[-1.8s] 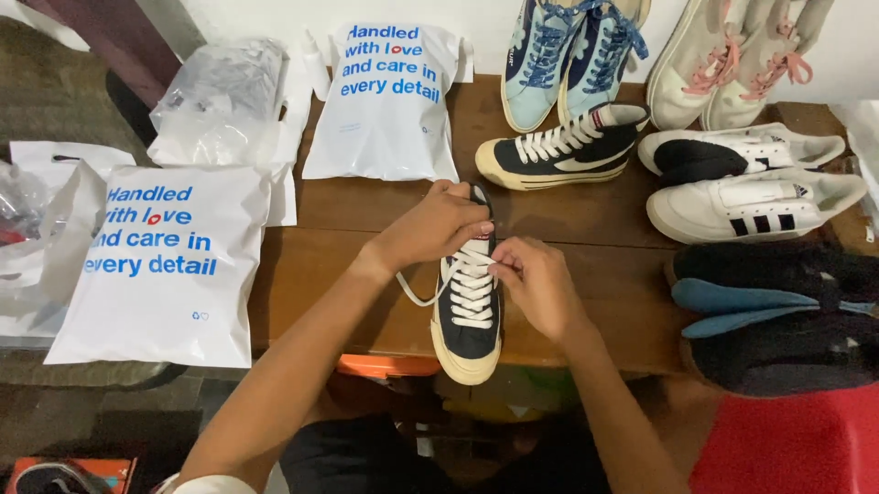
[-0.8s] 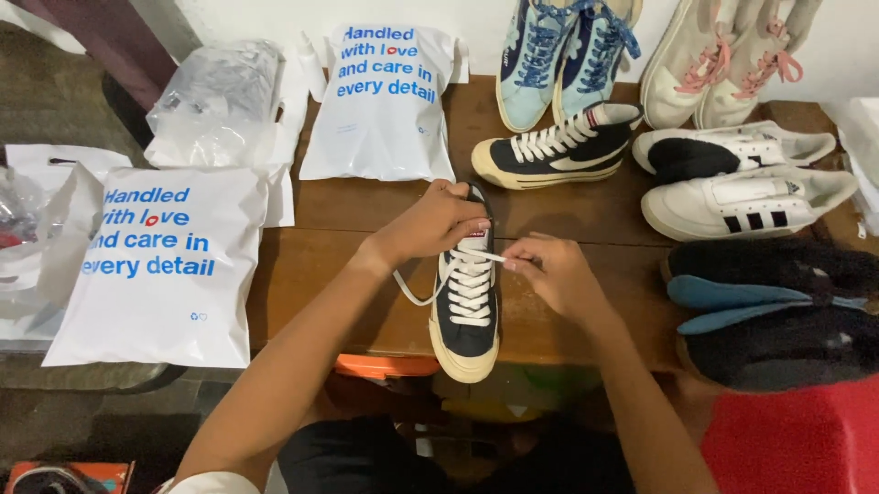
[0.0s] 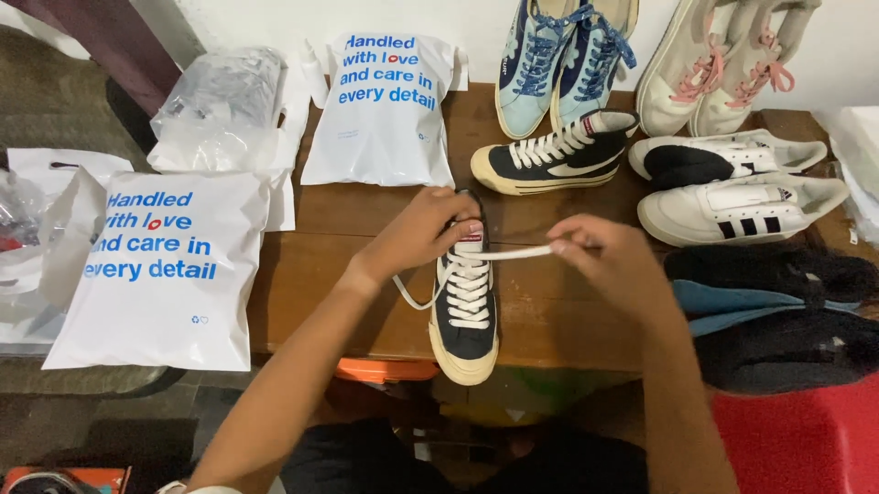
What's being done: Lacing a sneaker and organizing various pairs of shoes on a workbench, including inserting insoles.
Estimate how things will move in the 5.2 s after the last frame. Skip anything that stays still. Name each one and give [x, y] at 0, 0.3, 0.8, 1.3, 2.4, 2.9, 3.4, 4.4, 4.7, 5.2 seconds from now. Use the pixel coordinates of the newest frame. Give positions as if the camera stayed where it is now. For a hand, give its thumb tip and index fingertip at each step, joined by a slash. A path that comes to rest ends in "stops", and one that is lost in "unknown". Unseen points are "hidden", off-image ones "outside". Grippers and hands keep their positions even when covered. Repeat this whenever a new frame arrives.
white shoelace: [470, 277] [468, 288] [465, 288] [449, 281] [477, 288] [473, 289] [471, 289] [471, 294] [466, 288] [462, 277]
left hand: [480, 224]/[477, 225] [482, 258]/[480, 252] [453, 270]/[465, 256] [414, 260]/[417, 251] [493, 276]/[504, 269] [458, 274]/[474, 277] [470, 258]/[478, 254] [461, 251]/[465, 247] [441, 253]/[448, 244] [339, 250]/[336, 248]
right hand: [554, 249]/[550, 240] [502, 235]/[503, 224] [491, 285]/[490, 278] [459, 284]/[443, 277] [608, 265]/[583, 268] [535, 259]/[528, 250] [500, 253]/[503, 245] [488, 259]/[477, 253] stops

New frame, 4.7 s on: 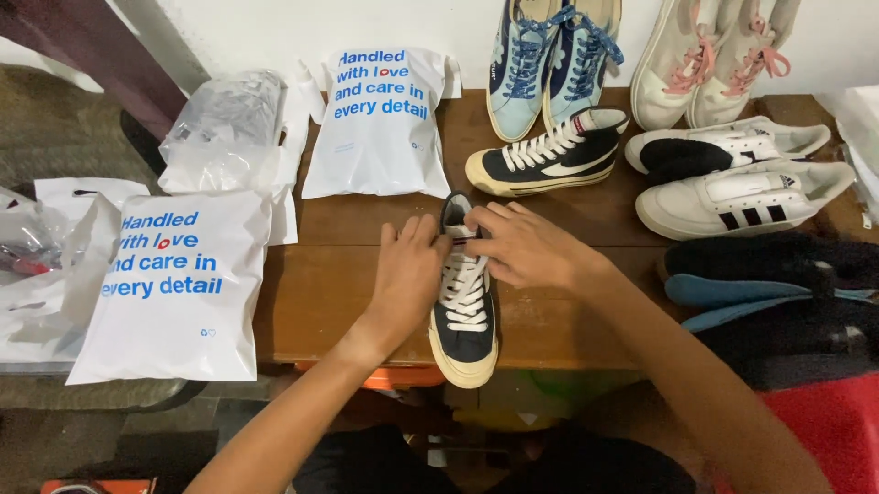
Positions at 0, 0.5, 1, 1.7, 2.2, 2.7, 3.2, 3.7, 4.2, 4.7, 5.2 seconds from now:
left hand: [438, 257]/[444, 248] [336, 258]/[334, 257] [330, 279]/[330, 279] [329, 286]/[328, 284] [328, 286]/[325, 288] [330, 283]/[334, 282] [331, 285]/[339, 281] [328, 277]/[337, 276] [340, 250]/[345, 246] [376, 257]/[388, 240] [418, 256]/[423, 243]
right hand: [489, 259]/[479, 258] [489, 258]/[477, 254] [474, 267]/[478, 255] [478, 266]/[483, 253] [479, 259]/[485, 255] [460, 236]/[458, 236] [461, 234]/[454, 233] [482, 258]/[480, 250] [448, 255]/[432, 249] [454, 257]/[446, 257] [463, 267]/[448, 261]

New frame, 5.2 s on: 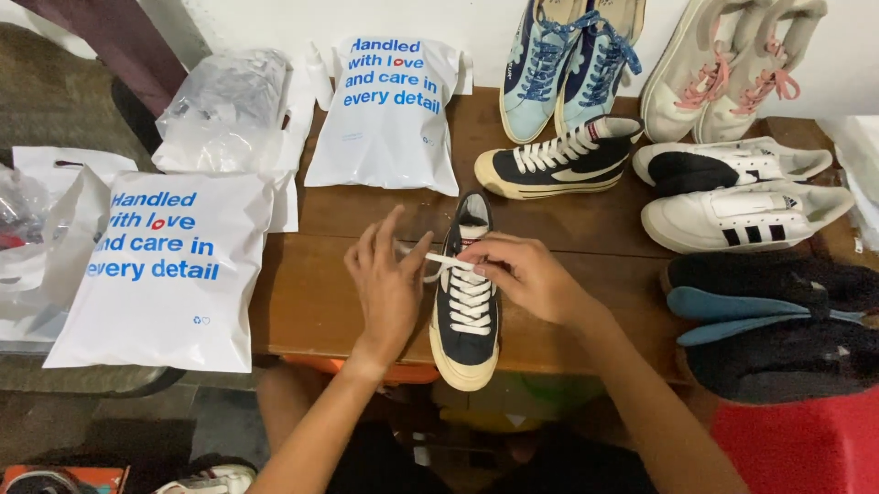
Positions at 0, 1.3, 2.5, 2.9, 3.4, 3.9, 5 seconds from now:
left hand: [425, 254]/[432, 241] [442, 249]/[434, 242] [453, 254]/[461, 232] [451, 241]/[464, 235] [469, 231]/[486, 230] [471, 228]/[488, 230] [455, 276]/[443, 264]
right hand: [476, 269]/[461, 262] [482, 255]/[473, 247] [524, 226]/[516, 237] [546, 240]/[550, 237] [543, 209]/[547, 197] [549, 213]/[556, 205] [529, 244]/[533, 229]

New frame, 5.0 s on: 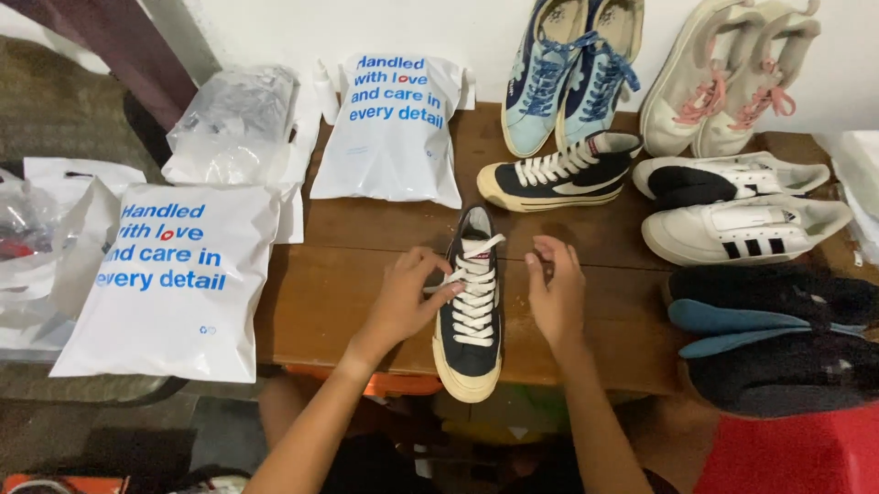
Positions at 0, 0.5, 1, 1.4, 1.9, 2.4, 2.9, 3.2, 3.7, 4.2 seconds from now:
left hand: [460, 287]/[448, 275] [474, 287]/[475, 293] [487, 279]/[492, 267] [487, 270]/[492, 265] [476, 256]/[486, 253] [481, 261]/[487, 257] [469, 254]/[473, 251] [464, 251]/[467, 255] [416, 250]/[422, 250] [439, 234]/[440, 233]
right hand: [533, 256]/[537, 241] [487, 288]/[478, 280] [568, 271]/[564, 265] [554, 263]/[547, 254] [524, 261]/[523, 252] [501, 259]/[505, 252] [512, 259]/[485, 244] [493, 245]/[484, 248] [494, 248]/[498, 251] [490, 256]/[499, 249]

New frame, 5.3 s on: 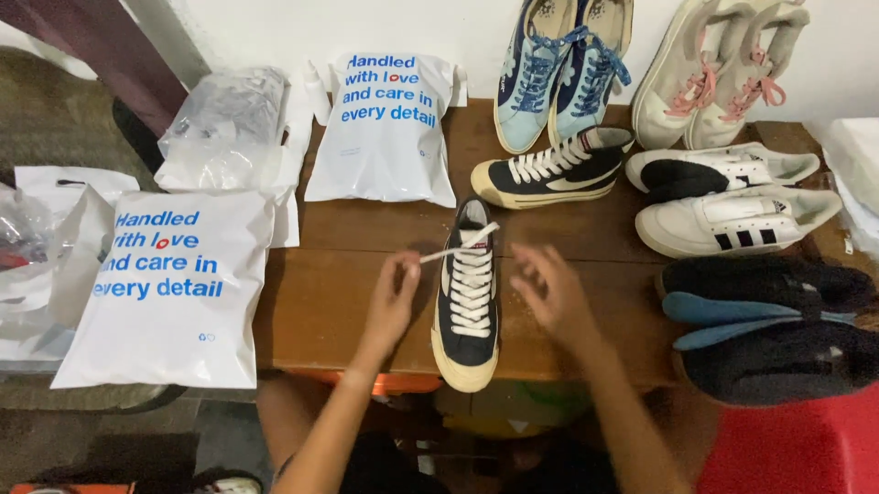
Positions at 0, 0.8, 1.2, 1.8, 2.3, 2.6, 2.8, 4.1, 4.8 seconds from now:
left hand: [416, 266]/[418, 256] [425, 284]/[432, 273] [422, 277]/[431, 260] [458, 229]/[466, 208] [473, 232]/[466, 234] [464, 238]/[453, 219] [464, 237]/[451, 221] [468, 232]/[475, 227] [481, 221]/[507, 202]
right hand: [511, 283]/[513, 250] [514, 305]/[512, 288] [523, 300]/[521, 279] [484, 242]/[486, 234] [486, 235]/[491, 227] [475, 229]/[479, 225] [480, 232]/[477, 228] [477, 260]/[477, 235] [492, 262]/[485, 266]

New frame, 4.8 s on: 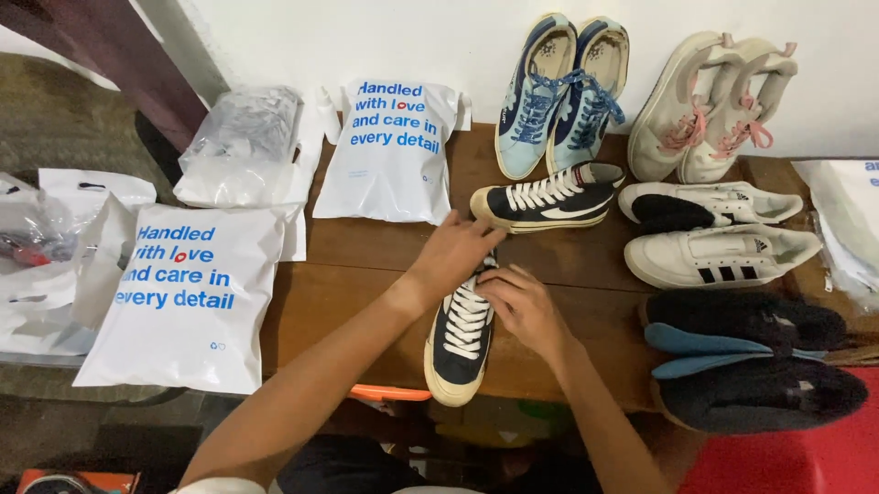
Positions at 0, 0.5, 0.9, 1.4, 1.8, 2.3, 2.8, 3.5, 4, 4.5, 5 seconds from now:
black high-top sneaker with cream sole: [461, 324] [462, 324] [462, 322] [459, 317] [460, 318] [464, 310] [458, 309] [441, 303] [449, 300] [475, 284] [475, 283]
black high-top sneaker with cream sole: [548, 200] [548, 200] [548, 200] [548, 200] [548, 200] [548, 200] [543, 203] [508, 318] [504, 314] [523, 297] [527, 295]
white shoelace: [466, 316] [466, 320] [467, 315] [463, 310] [463, 310] [463, 307] [457, 310] [441, 305] [448, 299] [475, 284] [473, 283]
left hand: [477, 247]/[502, 231] [468, 270]/[460, 281] [466, 271]/[467, 271] [460, 262]/[474, 253] [458, 261]/[476, 248] [474, 331]/[427, 283] [475, 353]/[433, 304] [463, 352]/[419, 297] [440, 323]/[422, 285] [458, 286]/[454, 259] [466, 297]/[456, 263]
right hand: [483, 290]/[477, 293] [481, 291]/[477, 289] [479, 278]/[482, 274] [478, 265]/[480, 271] [480, 267]/[478, 261] [558, 224]/[558, 213] [561, 192]/[587, 189] [529, 303]/[524, 279] [522, 292]/[538, 260] [518, 306]/[541, 273] [524, 301]/[545, 275]

